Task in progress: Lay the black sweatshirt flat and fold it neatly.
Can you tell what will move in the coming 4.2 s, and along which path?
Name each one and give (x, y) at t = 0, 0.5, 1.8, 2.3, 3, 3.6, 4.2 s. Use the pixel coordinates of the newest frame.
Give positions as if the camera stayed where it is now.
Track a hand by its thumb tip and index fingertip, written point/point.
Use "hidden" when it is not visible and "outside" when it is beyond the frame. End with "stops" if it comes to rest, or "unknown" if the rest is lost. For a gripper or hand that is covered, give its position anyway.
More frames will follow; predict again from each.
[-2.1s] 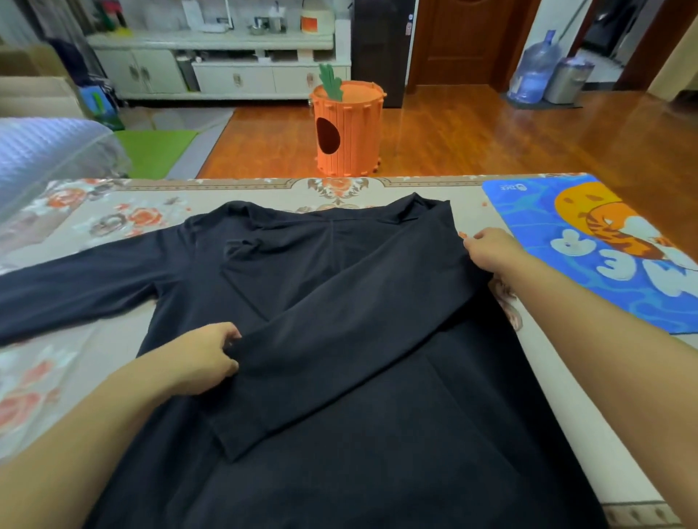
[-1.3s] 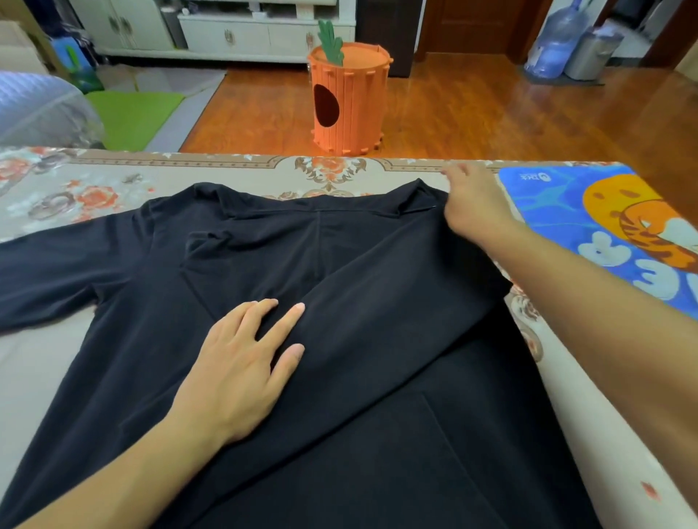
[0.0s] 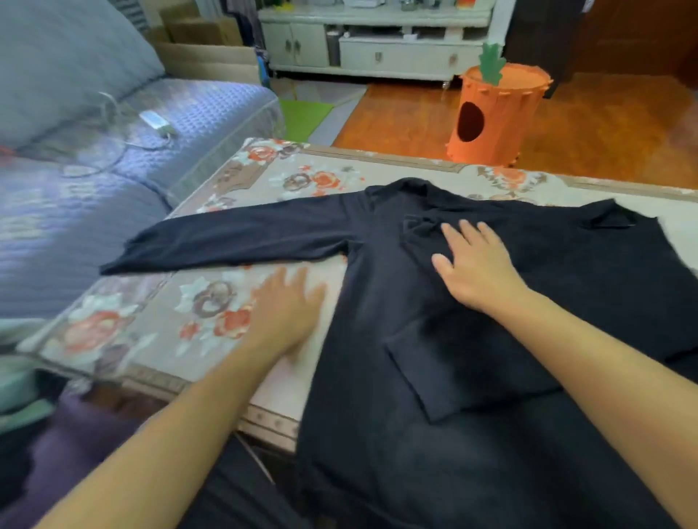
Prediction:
black sweatshirt: (480, 338) (426, 277) (502, 358) (506, 357) (510, 362) (509, 305) (509, 305)
left hand: (316, 279)/(307, 275) (130, 243)/(130, 251) (471, 319)/(495, 275) (339, 249)/(347, 238) (353, 262)/(373, 247) (444, 232)/(429, 210) (431, 223)/(419, 209)
right hand: (438, 253)/(449, 223) (340, 255)/(347, 230) (679, 306)/(618, 321) (674, 324)/(672, 297) (685, 417)/(681, 388) (549, 303)/(546, 270) (514, 214)/(516, 202)

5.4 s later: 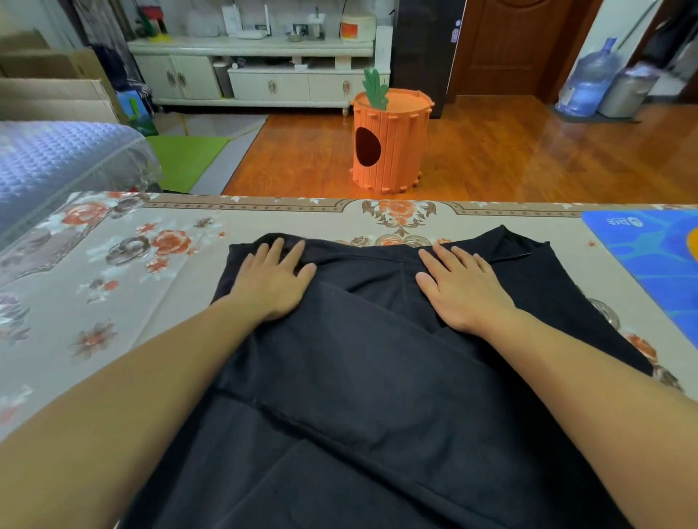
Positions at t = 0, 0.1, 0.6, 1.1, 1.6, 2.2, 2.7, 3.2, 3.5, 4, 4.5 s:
black sweatshirt: (376, 387) (376, 387) (376, 387) (376, 387) (378, 473) (478, 407) (521, 434) (521, 434) (521, 434) (500, 485) (498, 483)
left hand: (310, 266)/(299, 241) (308, 264)/(291, 246) (320, 254)/(304, 237) (193, 407)/(161, 375) (142, 471)/(121, 502) (380, 277)/(363, 257) (299, 469)/(291, 401) outside outside outside (235, 480)/(267, 480)
right hand: (424, 270)/(424, 246) (423, 270)/(423, 246) (476, 243)/(499, 231) (416, 327)/(418, 291) (335, 274)/(356, 249) (630, 328)/(648, 315) (537, 518)/(494, 416) outside/(505, 490) outside outside outside/(696, 494)

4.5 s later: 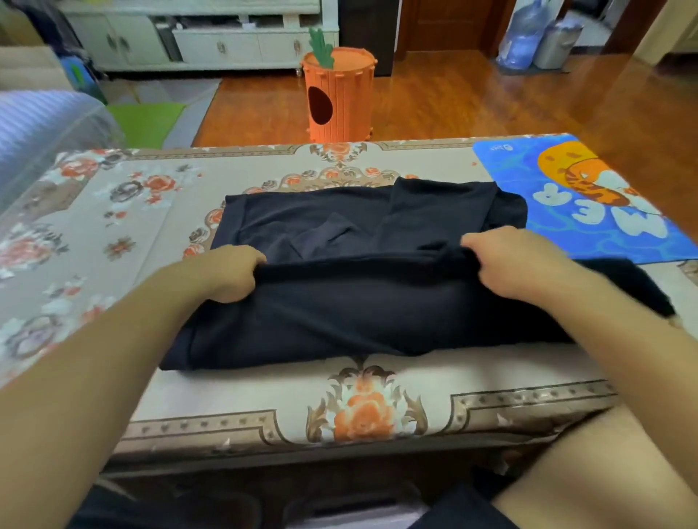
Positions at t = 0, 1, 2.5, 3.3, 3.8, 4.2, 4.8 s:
black sweatshirt: (382, 278) (375, 285) (375, 285) (373, 276) (382, 307) (389, 309) (389, 309)
left hand: (235, 282)/(254, 286) (274, 377)/(306, 329) (312, 208)/(308, 186) (276, 203)/(264, 200) (251, 298)/(258, 291) (423, 243)/(423, 216) (428, 263)/(423, 245)
right hand: (491, 263)/(467, 259) (500, 368)/(481, 312) (428, 191)/(429, 176) (470, 192)/(465, 186) (522, 279)/(502, 271) (481, 201)/(485, 188) (471, 244)/(493, 224)

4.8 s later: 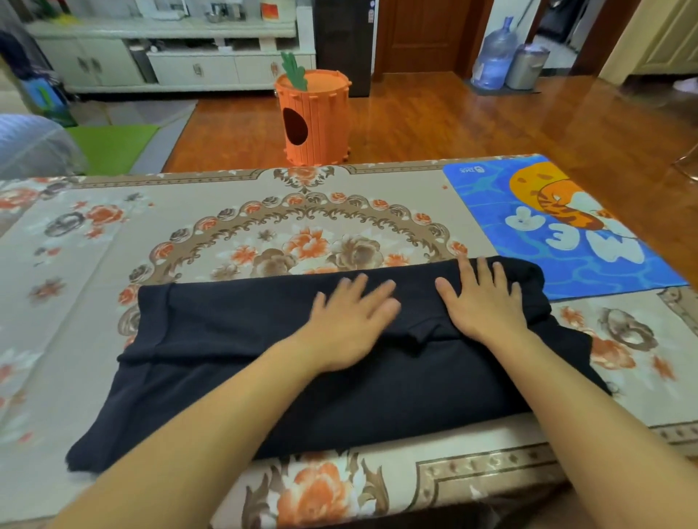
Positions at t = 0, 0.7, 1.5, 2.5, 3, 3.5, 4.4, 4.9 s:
black sweatshirt: (349, 360) (349, 360) (349, 355) (339, 353) (224, 364) (334, 348) (354, 346) (355, 347)
left hand: (390, 304)/(388, 280) (172, 332)/(150, 305) (164, 340)/(170, 349) (127, 329)/(106, 337) outside (396, 278)/(378, 262) (304, 448)/(285, 350) (276, 414)/(289, 363)
right hand: (441, 276)/(465, 253) (362, 310)/(370, 283) (354, 275)/(349, 252) (341, 324)/(346, 292) (265, 362)/(274, 312) (419, 254)/(390, 292) (442, 292)/(439, 290) (439, 309)/(445, 301)

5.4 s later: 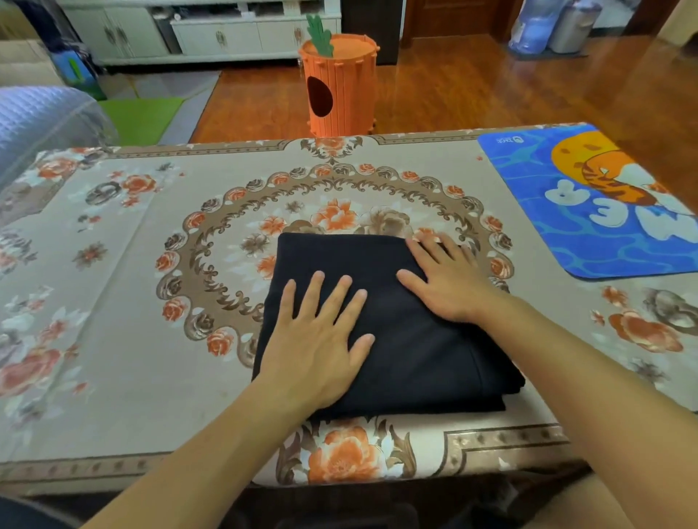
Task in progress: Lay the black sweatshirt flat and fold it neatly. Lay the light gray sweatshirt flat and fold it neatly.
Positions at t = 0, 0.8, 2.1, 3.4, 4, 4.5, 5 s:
black sweatshirt: (380, 324) (367, 346) (369, 351) (602, 173) hidden hidden hidden
left hand: (369, 330)/(360, 285) (345, 286)/(337, 249) (291, 344)/(312, 326) (505, 195)/(502, 198) outside outside outside
right hand: (399, 270)/(409, 237) (444, 322)/(466, 301) (425, 296)/(406, 303) (598, 162)/(605, 132) outside outside outside

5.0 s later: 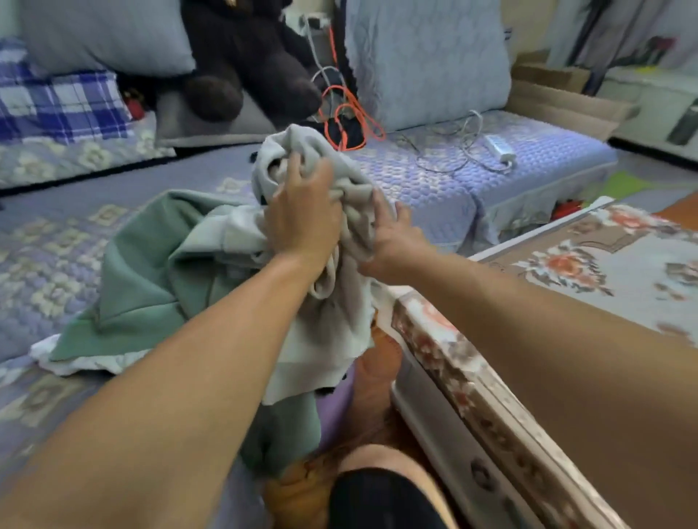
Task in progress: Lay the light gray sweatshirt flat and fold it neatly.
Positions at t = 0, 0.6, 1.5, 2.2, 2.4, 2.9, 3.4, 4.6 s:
light gray sweatshirt: (311, 256) hidden hidden hidden hidden hidden outside hidden

